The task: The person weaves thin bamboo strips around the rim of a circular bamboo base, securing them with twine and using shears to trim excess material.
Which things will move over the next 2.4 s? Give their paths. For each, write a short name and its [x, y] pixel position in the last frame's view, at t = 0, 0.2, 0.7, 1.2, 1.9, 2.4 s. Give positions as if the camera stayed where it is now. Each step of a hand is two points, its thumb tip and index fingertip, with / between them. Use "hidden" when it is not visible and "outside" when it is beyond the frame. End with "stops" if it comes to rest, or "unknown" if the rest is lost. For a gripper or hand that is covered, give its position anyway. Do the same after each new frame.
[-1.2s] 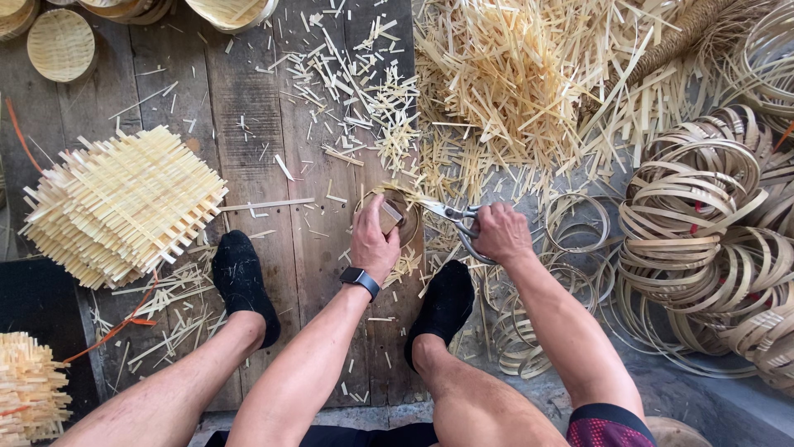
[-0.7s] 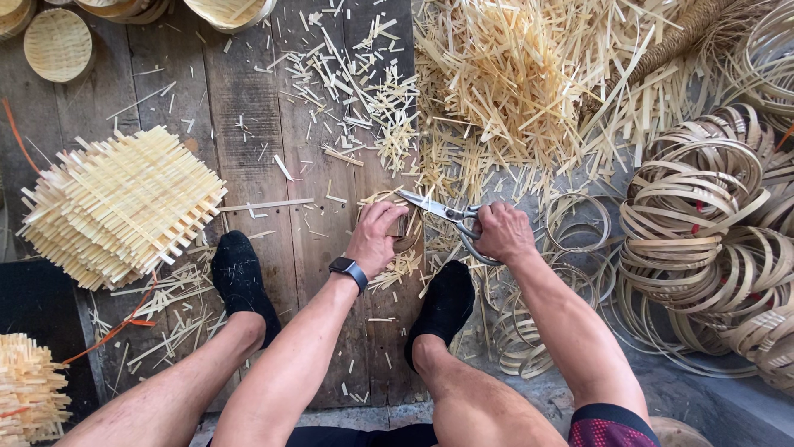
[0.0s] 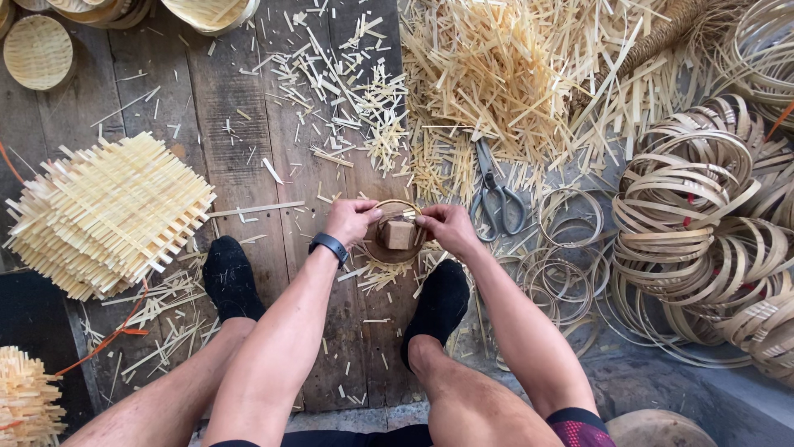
round bamboo base with ring rim: [396, 226] [394, 227] [390, 227] [387, 230] [401, 231] [377, 235]
wooden press with block handle: [397, 236] [397, 236] [393, 222] [393, 251] [393, 251] [384, 247]
left hand: [382, 212]/[379, 202] [380, 211]/[377, 206] [368, 236]/[374, 236] [362, 226]/[369, 212] [390, 236]/[391, 221] [349, 222]/[360, 216]
right hand: [419, 219]/[420, 218] [417, 215]/[419, 218] [418, 236]/[417, 239] [412, 245]/[414, 242] [407, 236]/[408, 211] [376, 251]/[404, 246]

